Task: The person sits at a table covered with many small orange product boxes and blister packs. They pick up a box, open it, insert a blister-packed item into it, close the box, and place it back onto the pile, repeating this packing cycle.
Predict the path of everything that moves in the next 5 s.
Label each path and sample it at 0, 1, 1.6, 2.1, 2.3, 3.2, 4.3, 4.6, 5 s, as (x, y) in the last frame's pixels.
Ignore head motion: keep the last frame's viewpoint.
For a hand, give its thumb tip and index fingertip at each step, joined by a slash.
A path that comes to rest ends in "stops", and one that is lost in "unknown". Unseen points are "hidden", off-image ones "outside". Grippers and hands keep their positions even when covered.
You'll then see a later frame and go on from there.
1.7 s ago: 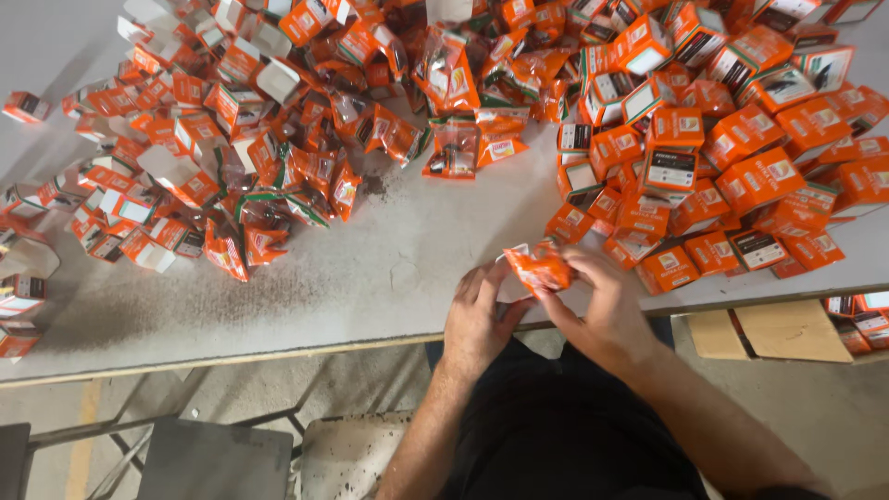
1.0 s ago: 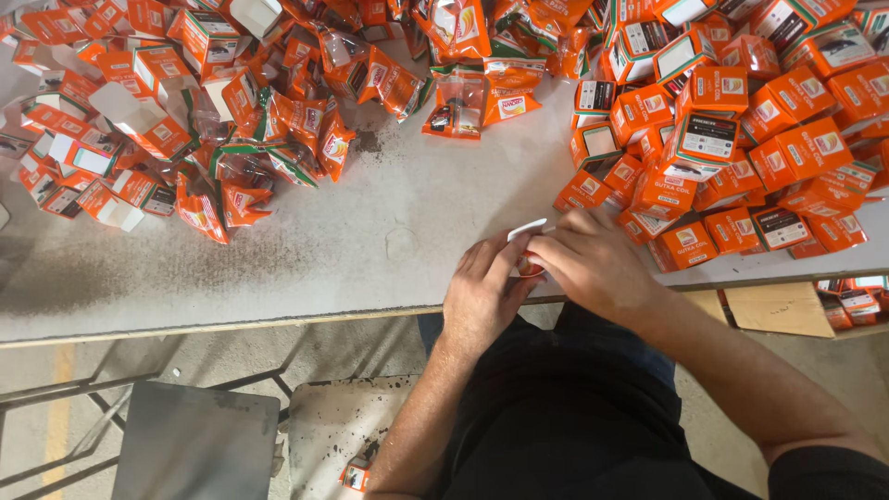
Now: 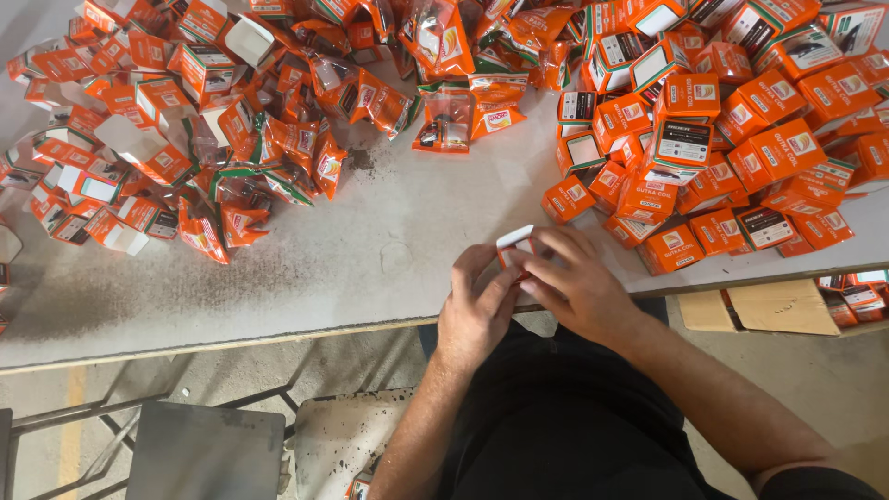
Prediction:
small orange product box: (517, 257) (520, 269) (602, 163) stops
small orange product box: hidden hidden hidden (220, 98) (230, 99) (500, 257) (507, 257) stops
small orange product box: hidden hidden hidden hidden (276, 91) (333, 146) stops
orange and clear plastic packet: hidden hidden (439, 188) (490, 243) (498, 255) (538, 248) (512, 243) (514, 268) (509, 265)
left hand: (519, 286)/(515, 265) (514, 295)/(515, 283) (398, 207)/(407, 184) (236, 138)/(225, 78) (285, 130)/(256, 72) (481, 282)/(483, 258) (517, 287)/(501, 240) (519, 289)/(512, 246) (513, 290)/(491, 265)
right hand: (528, 287)/(518, 250) (530, 297)/(521, 277) (464, 246)/(464, 204) (483, 271)/(490, 247) (503, 268)/(487, 245) (526, 248)/(526, 236) (523, 271)/(524, 254) (524, 275)/(521, 251) (520, 287)/(515, 254)

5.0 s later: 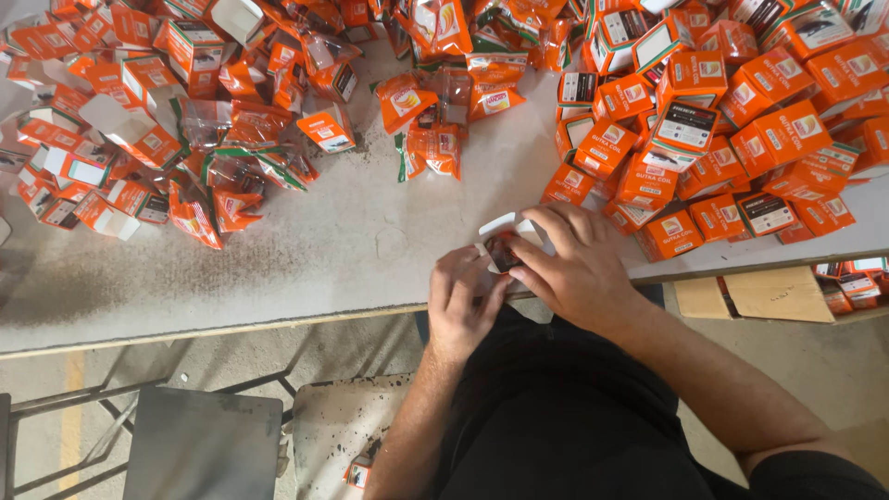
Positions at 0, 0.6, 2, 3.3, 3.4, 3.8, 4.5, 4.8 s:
small orange product box: (504, 247) (504, 242) (580, 200) stops
small orange product box: (326, 129) (326, 129) (326, 129) (496, 272) (502, 258) (506, 248) (510, 246) (508, 241)
orange and clear plastic packet: (429, 150) (429, 150) (434, 147) (532, 256) (544, 241) (543, 240) (512, 246) (509, 252)
left hand: (510, 277)/(488, 251) (506, 277)/(501, 258) (418, 191)/(429, 154) (477, 292)/(487, 273) (477, 288)/(487, 263) (512, 275)/(491, 246) (507, 271)/(499, 235) (522, 269)/(499, 231)
right hand: (516, 274)/(512, 241) (514, 270)/(508, 246) (572, 232)/(568, 218) (514, 258)/(529, 237) (518, 243)/(526, 227) (524, 243)/(532, 225) (515, 278)/(510, 231) (512, 256)/(510, 227)

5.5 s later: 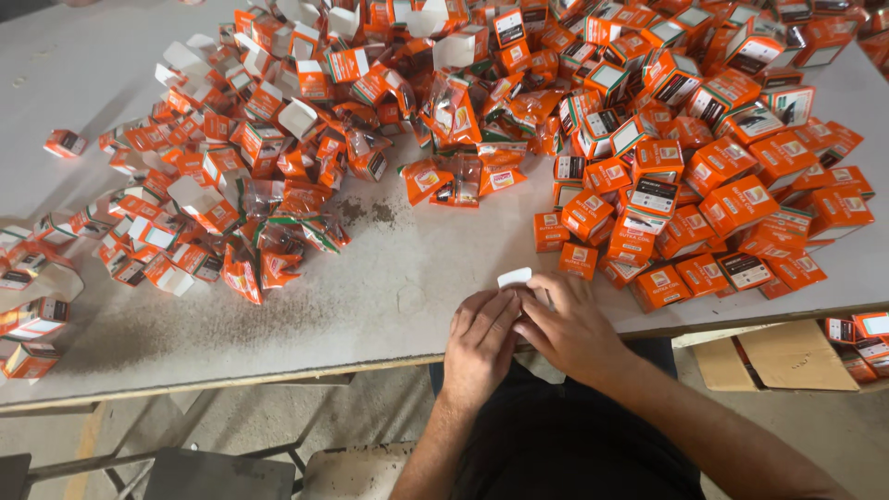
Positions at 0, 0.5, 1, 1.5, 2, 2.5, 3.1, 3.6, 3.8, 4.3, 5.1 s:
small orange product box: (517, 300) (517, 300) (523, 311) (523, 309) (590, 238) stops
small orange product box: (367, 162) (367, 162) (367, 162) (367, 162) (367, 162) (367, 162) (373, 177) (470, 284) (493, 306) (500, 314) (508, 305)
orange and clear plastic packet: (425, 179) (425, 179) (425, 179) (425, 179) (425, 179) (441, 222) (480, 289) (527, 311) (543, 309) (519, 293) (508, 313)
left hand: (514, 330)/(516, 300) (518, 332)/(517, 311) (522, 333)/(511, 319) (522, 338)/(515, 320) (442, 257)/(440, 229) (419, 263)/(428, 248) (395, 193)/(368, 167) (488, 324)/(481, 291) (489, 350)/(496, 319) (508, 345)/(483, 326) (522, 333)/(506, 294)
right hand: (518, 326)/(524, 289) (528, 332)/(527, 287) (534, 327)/(529, 292) (531, 338)/(523, 317) (573, 270)/(576, 252) (468, 304)/(462, 252) (464, 325)/(475, 289) (524, 306)/(520, 305) (519, 314)/(535, 306) (514, 301)/(521, 292) (538, 330)/(515, 312)

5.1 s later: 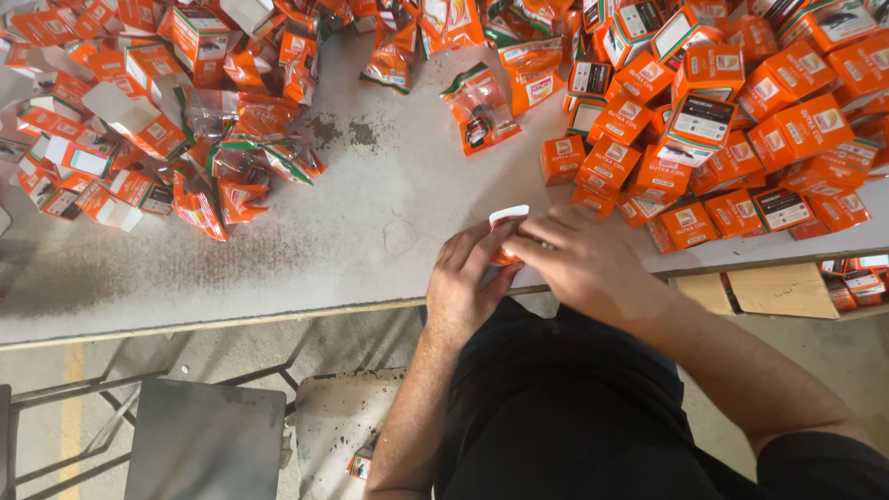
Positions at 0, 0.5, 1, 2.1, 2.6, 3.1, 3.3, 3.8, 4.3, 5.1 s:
small orange product box: (507, 240) (509, 241) (507, 244) (517, 255) (517, 255) (611, 216) (624, 218) stops
small orange product box: hidden hidden hidden hidden hidden outside outside outside (375, 148) (493, 260)
orange and clear plastic packet: (481, 110) (481, 110) (481, 110) (481, 110) (481, 110) (493, 102) (509, 171) (477, 241) (525, 273) (535, 252)
left hand: (517, 268)/(503, 226) (503, 274)/(484, 243) (505, 269)/(504, 246) (513, 281)/(492, 252) (512, 285)/(516, 266) (480, 147)/(480, 107) (478, 188)/(493, 166) outside (394, 161)/(381, 108) (458, 291)/(491, 252)
right hand: (535, 265)/(513, 246) (512, 269)/(514, 238) (517, 271)/(515, 230) (517, 276)/(517, 252) (523, 289)/(517, 264) (631, 233)/(620, 210) (551, 263)/(533, 236) (465, 251)/(457, 221) (489, 246)/(472, 231) (518, 259)/(506, 233)

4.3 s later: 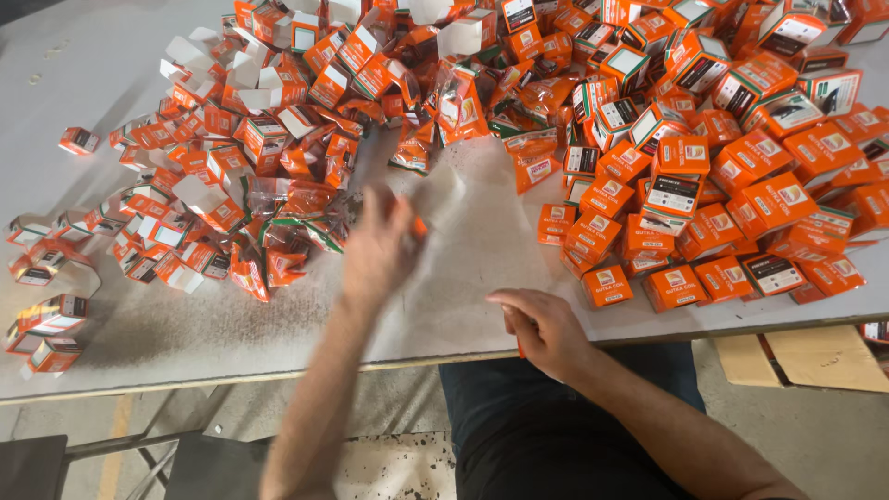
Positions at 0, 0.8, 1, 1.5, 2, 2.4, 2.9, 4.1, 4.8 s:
small orange product box: (403, 222) (508, 321) (505, 318) (500, 304) (502, 294) (499, 292) (511, 302) (517, 315) (517, 314)
orange and clear plastic packet: (515, 331) (521, 309) (522, 304) (526, 290) (533, 294) (499, 299) (513, 309) hidden hidden
left hand: (420, 232)/(409, 189) (477, 351)/(507, 313) (485, 349)/(497, 320) (515, 326)/(490, 323) (521, 325)/(498, 273) (526, 319)/(500, 283) (521, 335)/(506, 294) (522, 339)/(506, 322) (518, 341)/(513, 325)
right hand: (505, 308)/(489, 293) (533, 320)/(520, 296) (531, 324)/(521, 300) (513, 303)/(528, 279) (541, 327)/(530, 302) (528, 316)/(509, 294) (524, 330)/(524, 297) (528, 320)/(521, 288) (525, 346)/(523, 322)

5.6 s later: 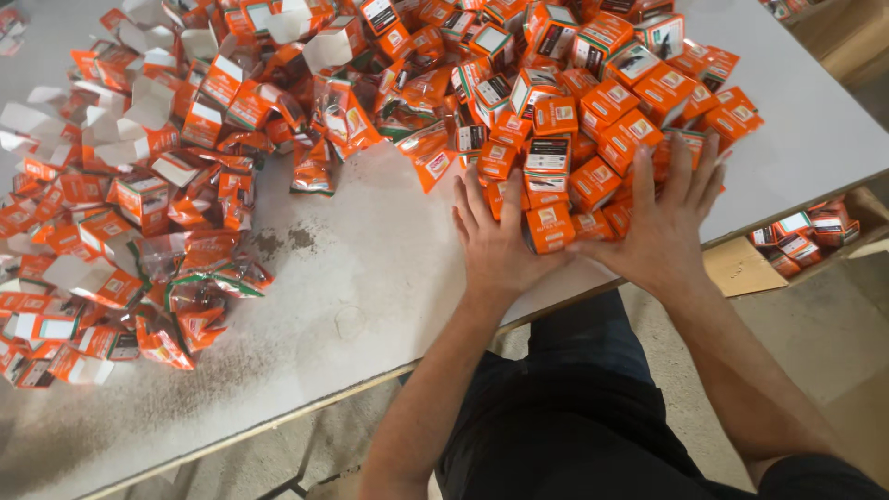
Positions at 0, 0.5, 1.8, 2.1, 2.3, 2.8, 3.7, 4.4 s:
small orange product box: hidden hidden hidden hidden hidden hidden (313, 224) (481, 278)
pile of closed orange boxes: (590, 132) (593, 62) (601, 40) stops
pile of open orange boxes: (97, 222) (97, 222) (78, 241) (90, 175) (100, 133) (147, 141) (170, 133) (170, 133)
bunch of orange and green plastic packets: (195, 292) (195, 292) (195, 292) (209, 295) (240, 282) (395, 270) (366, 276) (366, 276)
left hand: (580, 248)/(513, 170) (589, 168)/(520, 85) (40, 228)/outside (102, 206)/(102, 213) (156, 173)/(157, 171) (300, 137)/(284, 132) (314, 224)/(310, 207) (468, 281)/(453, 278)
right hand: (570, 246)/(647, 146) (576, 158)/(645, 54) (304, 232)/(292, 207) (200, 239)/(152, 165) (217, 226)/(175, 154) (359, 189)/(327, 121) (480, 302)/(469, 289) (493, 259)/(496, 245)

